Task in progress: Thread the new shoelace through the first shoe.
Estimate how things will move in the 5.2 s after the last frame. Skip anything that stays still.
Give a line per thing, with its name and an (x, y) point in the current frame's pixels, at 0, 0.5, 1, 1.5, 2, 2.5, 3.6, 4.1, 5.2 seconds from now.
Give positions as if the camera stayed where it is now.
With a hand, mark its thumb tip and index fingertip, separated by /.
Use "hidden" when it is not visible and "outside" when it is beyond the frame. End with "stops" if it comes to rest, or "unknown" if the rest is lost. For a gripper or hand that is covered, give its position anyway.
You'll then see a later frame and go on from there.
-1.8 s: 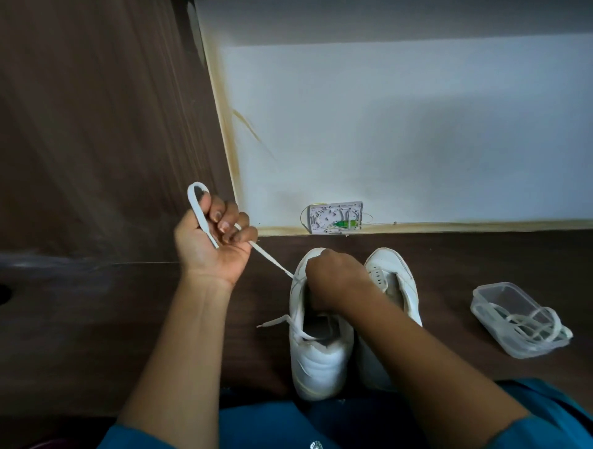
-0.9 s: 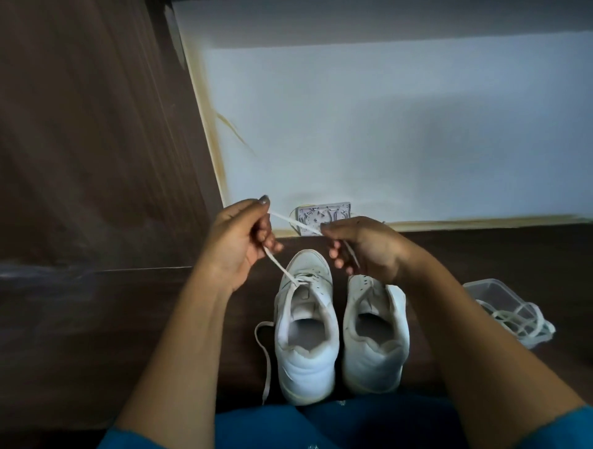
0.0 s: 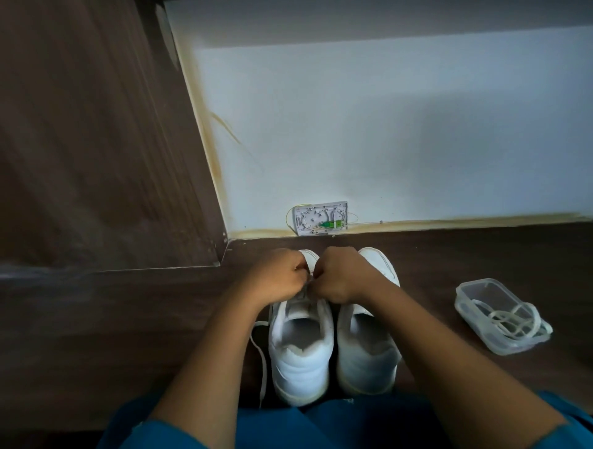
white shoelace: (307, 288) (311, 282) (307, 283) (310, 286) (313, 281) (313, 281) (307, 265) (306, 279) (295, 292)
left hand: (298, 270)/(302, 275) (301, 286)/(305, 292) (299, 270)/(305, 275) (300, 283)/(315, 289) (302, 282)/(310, 288) (309, 284)/(311, 288) (321, 208)/(327, 215) (294, 315)/(283, 300) (293, 319)/(288, 321)
right hand: (310, 283)/(328, 285) (323, 285)/(324, 287) (326, 287)/(327, 287) (329, 288)/(325, 287) (328, 287)/(324, 285) (330, 288)/(325, 286) (309, 270)/(308, 265) (291, 220)/(289, 220) (293, 273)/(299, 271)

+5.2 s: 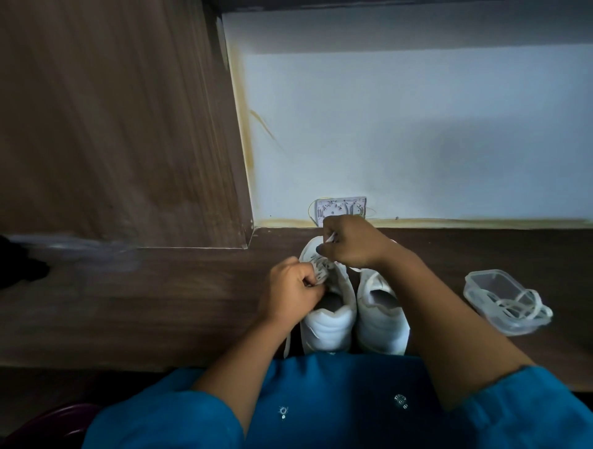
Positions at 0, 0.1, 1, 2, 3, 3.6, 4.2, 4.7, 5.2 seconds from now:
white shoelace: (322, 265) (319, 266) (318, 272) (314, 264) (320, 264) (316, 263) (346, 255) (315, 284) (308, 267)
left hand: (318, 289)/(315, 290) (318, 291)/(314, 289) (318, 285)/(312, 290) (317, 284)/(311, 279) (314, 270)/(310, 281) (313, 269)/(307, 283) (311, 269)/(318, 260) (303, 273)/(304, 283) (304, 207)/(308, 226)
right hand: (321, 249)/(327, 247) (327, 250)/(324, 247) (316, 260)/(316, 263) (318, 264)/(304, 259) (326, 266)/(325, 251) (332, 272)/(335, 262) (378, 209)/(390, 226) (330, 256)/(335, 265) (318, 232)/(316, 232)

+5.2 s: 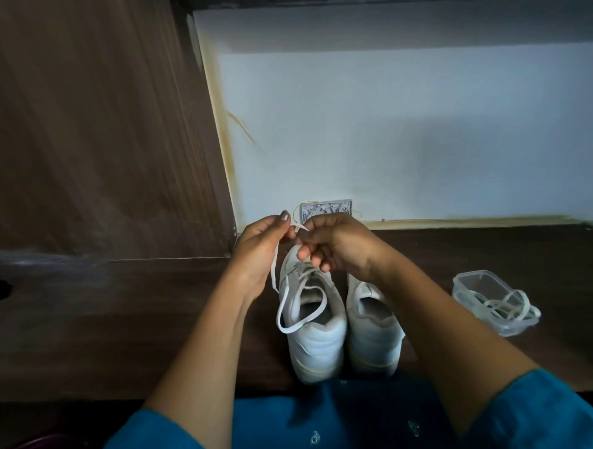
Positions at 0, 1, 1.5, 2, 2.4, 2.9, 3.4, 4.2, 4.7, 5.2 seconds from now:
white shoelace: (292, 278) (323, 265) (326, 271) (325, 268) (319, 271) (318, 273) (318, 275) (309, 281) (322, 272) (305, 278)
left hand: (286, 214)/(290, 234) (316, 289)/(318, 287) (317, 287)/(319, 286) (317, 288)/(320, 286) (318, 286)/(320, 286) (316, 286)/(317, 287) (312, 270)/(317, 281) (307, 251)/(308, 242) (308, 270)/(314, 275) (303, 247)/(311, 246)
right hand: (301, 240)/(299, 240) (328, 255)/(328, 258) (335, 253)/(350, 271) (333, 257)/(345, 266) (333, 267)/(326, 269) (331, 269)/(320, 271) (326, 284)/(320, 254) (335, 232)/(333, 245) (321, 276)/(326, 258) (321, 272)/(314, 275)

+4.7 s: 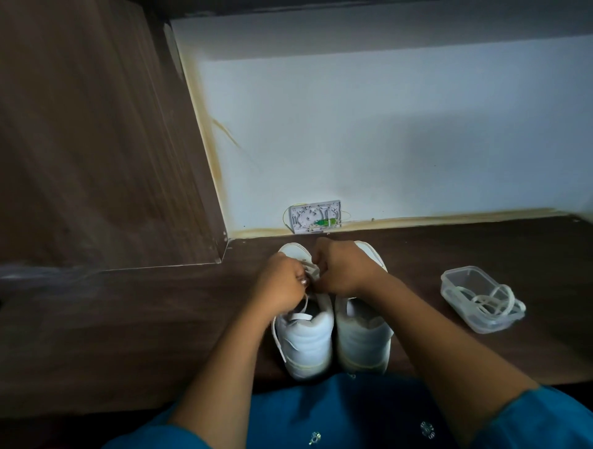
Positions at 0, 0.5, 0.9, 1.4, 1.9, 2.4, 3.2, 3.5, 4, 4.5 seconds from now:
white shoelace: (309, 275) (291, 282) (316, 263) (302, 268) (298, 222) (293, 206) (290, 209) (289, 208) (295, 251) (307, 279)
left hand: (295, 274)/(301, 278) (288, 251)/(294, 250) (298, 287)/(302, 279) (285, 239)/(298, 246) (290, 155)/(291, 155) (290, 134)/(286, 135) (286, 135)/(286, 133) (286, 135)/(284, 135) (297, 191)/(294, 188) (309, 253)/(301, 243)
right hand: (308, 280)/(313, 261) (308, 275)/(301, 278) (326, 229)/(314, 234) (334, 212)/(340, 216) (307, 163)/(303, 142) (292, 130)/(286, 126) (287, 141)/(283, 139) (283, 139)/(278, 142) (295, 206)/(288, 204) (304, 246)/(308, 242)

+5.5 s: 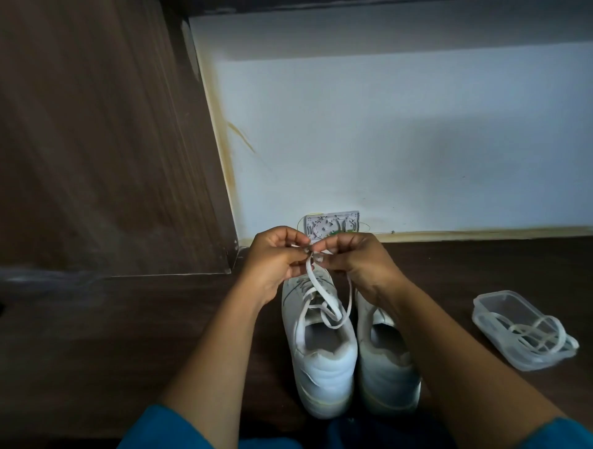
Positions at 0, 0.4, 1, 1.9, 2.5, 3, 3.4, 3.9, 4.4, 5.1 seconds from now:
white shoelace: (324, 294) (332, 278) (322, 276) (317, 290) (317, 293) (315, 285) (314, 283) stops
left hand: (307, 256)/(309, 245) (269, 256)/(273, 241) (316, 264)/(312, 245) (310, 289)/(313, 285) (304, 294)/(307, 294) (305, 249)/(307, 265) (315, 277)/(315, 266) (318, 277)/(308, 268) (315, 283)/(310, 273) (309, 273)/(311, 271)
right hand: (314, 263)/(312, 252) (352, 237)/(359, 229) (316, 234)/(321, 230) (328, 273)/(329, 269) (332, 297)/(340, 298) (323, 262)/(319, 262) (317, 275)/(310, 261) (316, 277)/(313, 271) (320, 284)/(316, 277) (310, 285)/(314, 279)

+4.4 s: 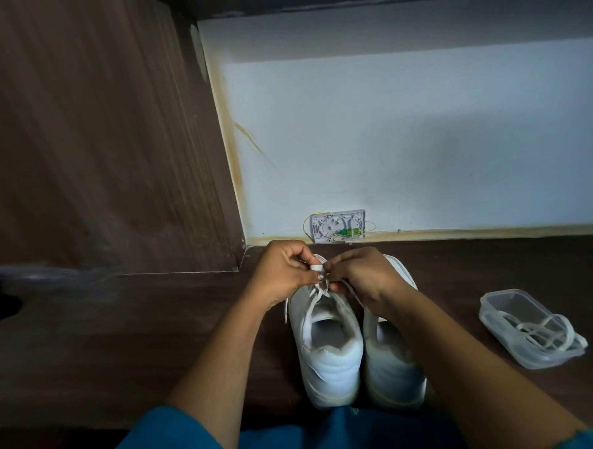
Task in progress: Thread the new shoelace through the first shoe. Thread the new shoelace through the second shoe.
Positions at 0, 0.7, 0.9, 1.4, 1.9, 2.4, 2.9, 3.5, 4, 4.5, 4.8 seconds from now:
white sneaker: (327, 334) (327, 334) (327, 334) (327, 334) (327, 334) (327, 334) (325, 333) (311, 332) stops
white shoelace: (321, 281) (316, 283) (319, 284) (324, 286) (323, 286) (324, 286) (322, 286) (316, 294) (311, 301) stops
white shoelace: (542, 333) (542, 333) (542, 333) (542, 333) (542, 333) (542, 333) (542, 333) (542, 333) (550, 332) (557, 331) (543, 316)
left hand: (322, 281)/(316, 270) (315, 270)/(318, 269) (311, 281)/(312, 278) (301, 290)/(306, 286) (300, 290)/(306, 286) (298, 294)/(305, 289) (316, 313)/(316, 291) (341, 316)/(357, 294) (428, 295)/(430, 281) (554, 326)/(542, 323) (516, 276)/(522, 265)
right hand: (327, 281)/(323, 275) (317, 283)/(320, 277) (324, 279)/(326, 282) (354, 285)/(350, 291) (350, 283)/(353, 289) (359, 291)/(357, 292) (343, 308)/(345, 306) (383, 315)/(370, 277) (507, 281)/(504, 282) (554, 314)/(561, 320) (514, 261)/(523, 274)

